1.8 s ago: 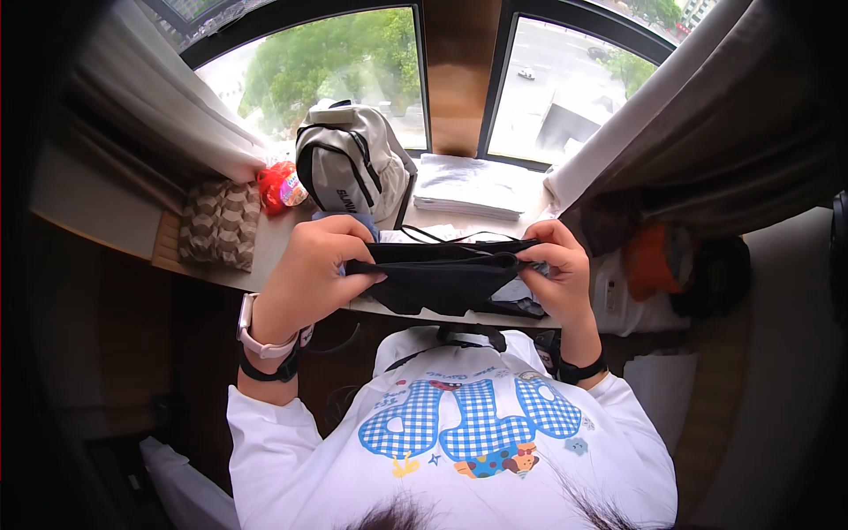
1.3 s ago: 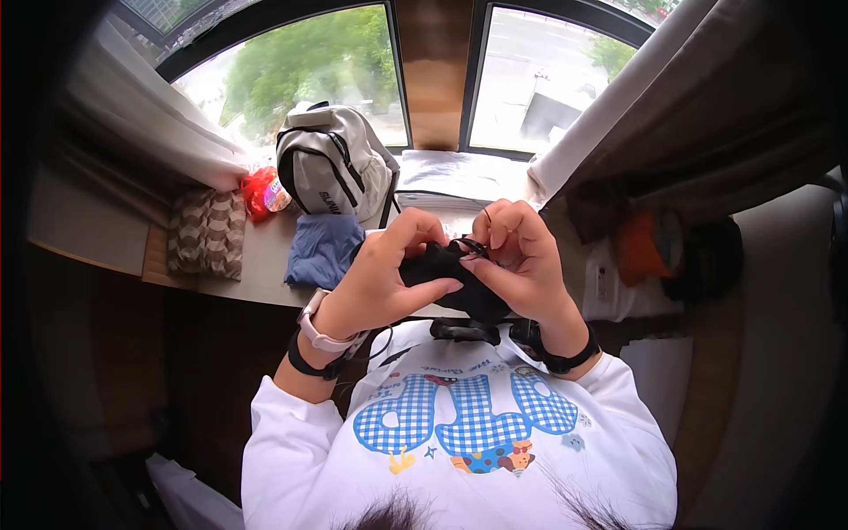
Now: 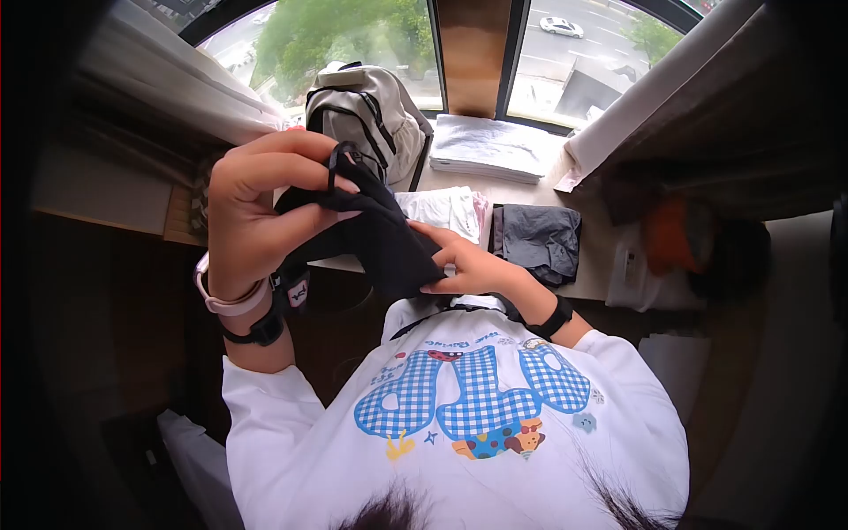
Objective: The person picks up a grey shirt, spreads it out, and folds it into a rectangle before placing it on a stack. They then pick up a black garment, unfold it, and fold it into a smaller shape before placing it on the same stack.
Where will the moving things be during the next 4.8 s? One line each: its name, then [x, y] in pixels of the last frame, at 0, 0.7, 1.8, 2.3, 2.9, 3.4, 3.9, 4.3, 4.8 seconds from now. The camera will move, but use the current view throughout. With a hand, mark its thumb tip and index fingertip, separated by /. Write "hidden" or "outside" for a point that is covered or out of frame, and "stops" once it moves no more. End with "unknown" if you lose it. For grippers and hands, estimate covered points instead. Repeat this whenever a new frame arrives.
black drawstring shorts: [382, 236] [351, 257] [429, 237] [460, 380] [470, 361] [492, 358] [484, 341] [474, 355] [462, 355]
left hand: [342, 207]/[346, 189] [277, 248]/[273, 230] [256, 221]/[238, 221] [394, 425]/[418, 425] [390, 431]/[424, 414] [469, 384]/[474, 349] [484, 427]/[483, 412] [466, 433]/[464, 394] [452, 453]/[447, 420]
right hand: [431, 291]/[428, 280] [436, 302]/[440, 290] [594, 247]/[603, 236] [635, 318]/[640, 324] [678, 322]/[683, 322] [684, 322]/[684, 320] [495, 255]/[493, 252] [450, 314]/[448, 292] [477, 283]/[480, 292]

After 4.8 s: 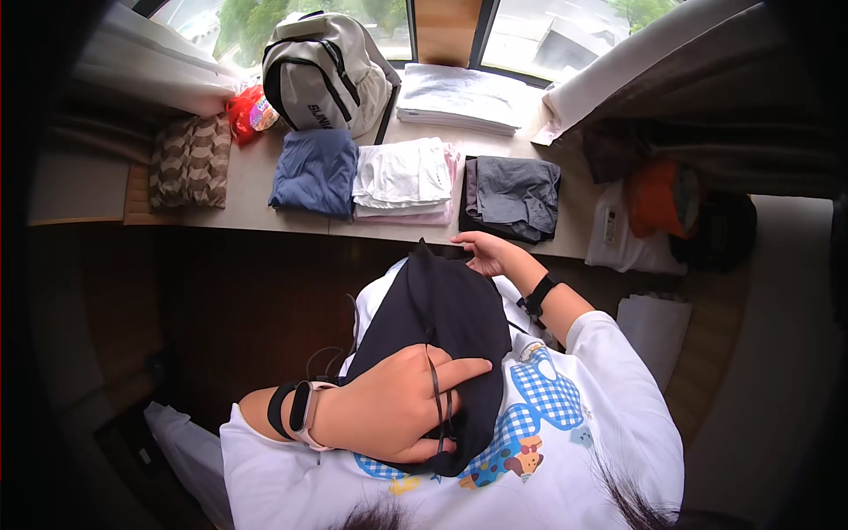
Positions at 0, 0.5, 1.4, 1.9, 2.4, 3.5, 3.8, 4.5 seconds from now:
black drawstring shorts: [440, 325] [435, 314] [436, 312] [432, 311] [424, 304] [445, 258] [447, 266] [446, 292]
left hand: [439, 451]/[429, 412] [445, 447]/[448, 407] [458, 436]/[482, 402] [461, 450]/[510, 359] [461, 440]/[505, 348] [484, 416]/[523, 314] [471, 411]/[498, 310] [463, 412]/[462, 316]
right hand: [452, 241]/[454, 251] [486, 283]/[460, 238] [508, 292]/[482, 259] [438, 254]/[437, 263] [428, 244]/[431, 252] [454, 192]/[450, 176] [449, 193]/[443, 182] [443, 219]/[439, 212]

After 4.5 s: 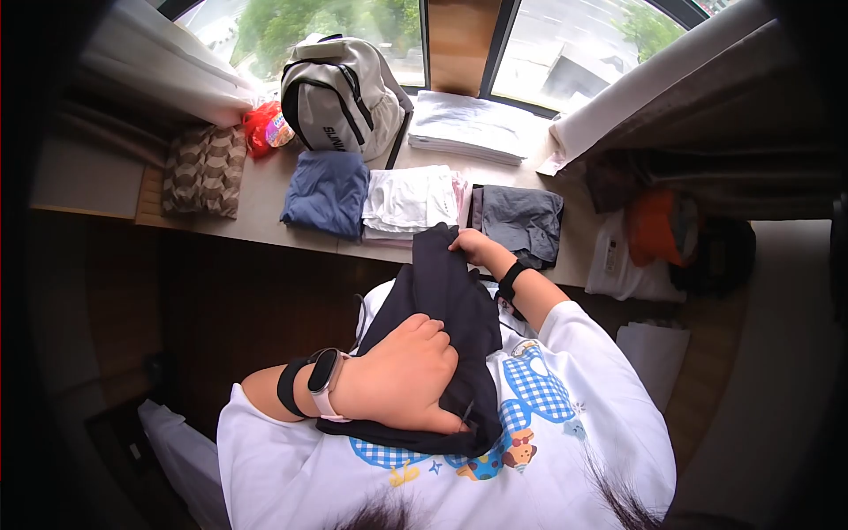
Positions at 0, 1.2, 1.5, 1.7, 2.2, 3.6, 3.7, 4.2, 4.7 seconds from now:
black drawstring shorts: [448, 315] [427, 342] [425, 293] [431, 323] [436, 308] [429, 296] [433, 296] [467, 161] [501, 200]
left hand: [458, 424]/[461, 339] [387, 436]/[428, 384] [400, 266]/[427, 273] [375, 229]/[427, 279] [390, 348]/[392, 305] [394, 330]/[398, 313] [388, 333]/[393, 318] [308, 113]/[345, 72] [424, 217]/[462, 173]
right hand: [448, 245]/[445, 239] [463, 314]/[430, 310] [428, 333]/[403, 328] [430, 308]/[402, 317] [496, 329]/[467, 321] [460, 317]/[460, 306] [463, 309]/[461, 305] [594, 272]/[594, 145] [580, 215]/[601, 148]

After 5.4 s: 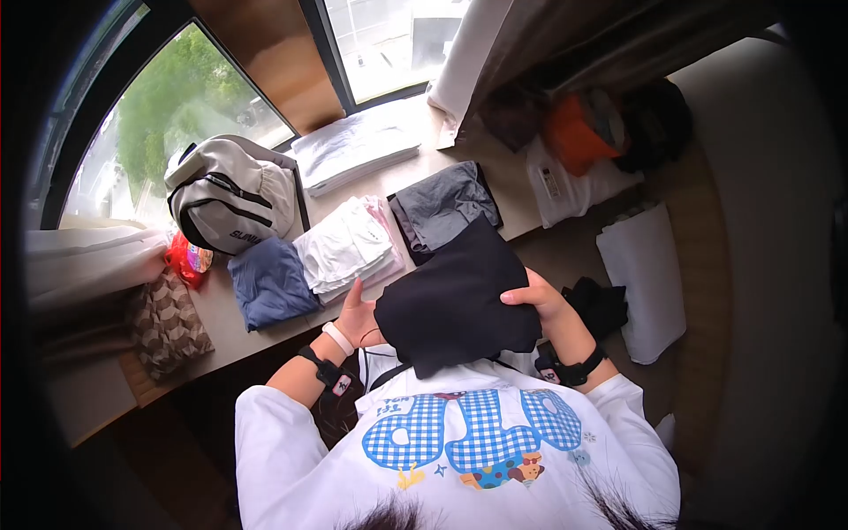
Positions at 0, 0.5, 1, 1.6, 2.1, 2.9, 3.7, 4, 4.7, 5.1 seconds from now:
black drawstring shorts: [457, 299] [456, 167] [452, 161] [453, 150] [448, 213] stops
black shorts with white label: [596, 306] [596, 306] [596, 306] [596, 306] [596, 306] [605, 313] [526, 228] [398, 241] [332, 318] [379, 328]
left hand: [355, 275]/[413, 291] [394, 237]/[419, 241] [434, 228]/[425, 216] [445, 222]/[423, 194] [469, 207]/[460, 184] [481, 216]/[469, 189] [532, 226]/[521, 179] [373, 285]/[357, 220] [326, 385]/[280, 318] [330, 363]/[317, 362]
right hand: [507, 301]/[482, 270] [498, 229]/[474, 210] [479, 212]/[478, 185] [468, 216]/[465, 187] [510, 206]/[524, 198] [604, 327]/[594, 336] [561, 235]/[545, 226] [466, 241]/[462, 223] [344, 328]/[329, 298] [395, 353]/[382, 320]

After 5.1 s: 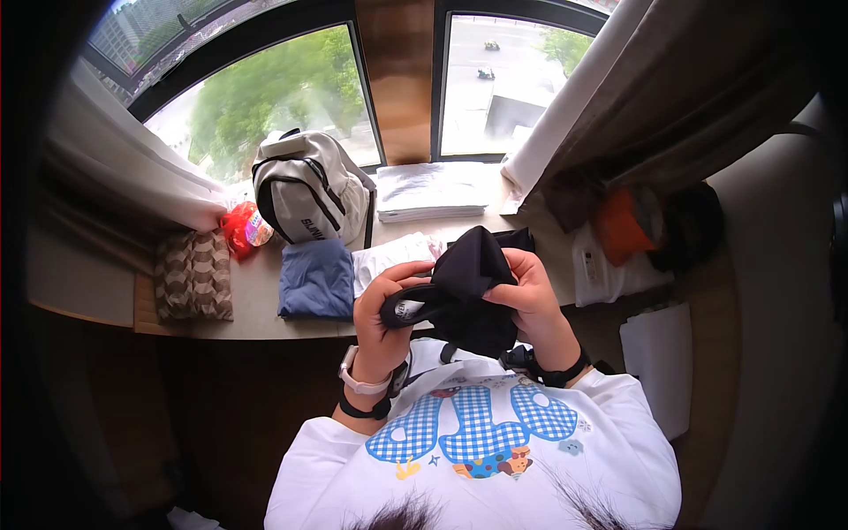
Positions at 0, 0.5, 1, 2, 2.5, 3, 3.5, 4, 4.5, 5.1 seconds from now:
black shorts with white label: [464, 291] [457, 327] [438, 337] [431, 328] [505, 339] [573, 320] [520, 297] [488, 439] [407, 351] [426, 292]
left hand: [420, 301]/[415, 293] [364, 301]/[369, 295] [362, 308]/[375, 290] [387, 317]/[408, 289] [396, 372]/[394, 330] [487, 351]/[492, 329] [366, 243]/[369, 244] [375, 414]/[370, 402] [414, 293]/[413, 271] [367, 311]/[359, 299]
right hand: [481, 301]/[478, 274] [532, 295]/[523, 282] [543, 312]/[543, 317] [473, 314]/[466, 300] [572, 342]/[560, 318] [652, 311]/[648, 285] [680, 275]/[674, 274] [637, 416]/[629, 424] [470, 314]/[458, 311] [505, 274]/[506, 262]

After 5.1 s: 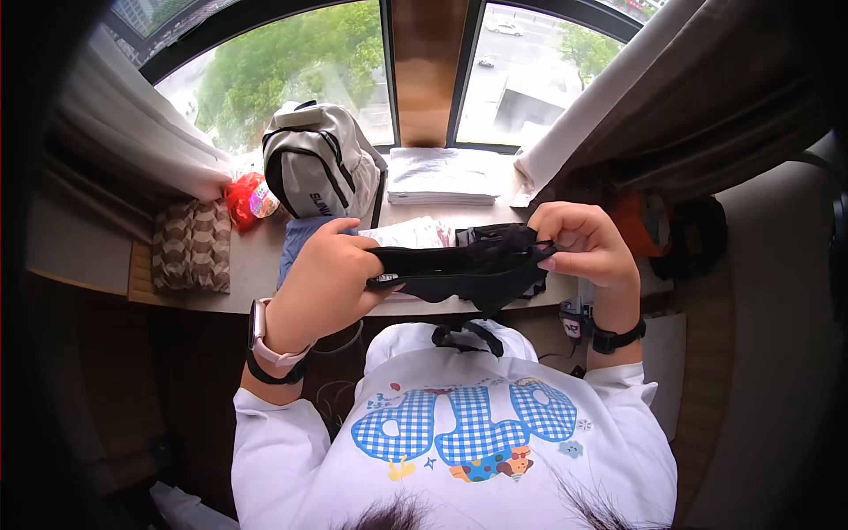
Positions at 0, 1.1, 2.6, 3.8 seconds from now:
black shorts with white label: [464, 273] [466, 278] [456, 278] [463, 396]
left hand: [391, 289]/[383, 276] [471, 271]/[462, 247] [366, 315]/[351, 262] outside/[528, 472]
right hand: [543, 261]/[545, 249] [475, 304]/[466, 274] [609, 231]/[603, 224] [450, 354]/[431, 348]

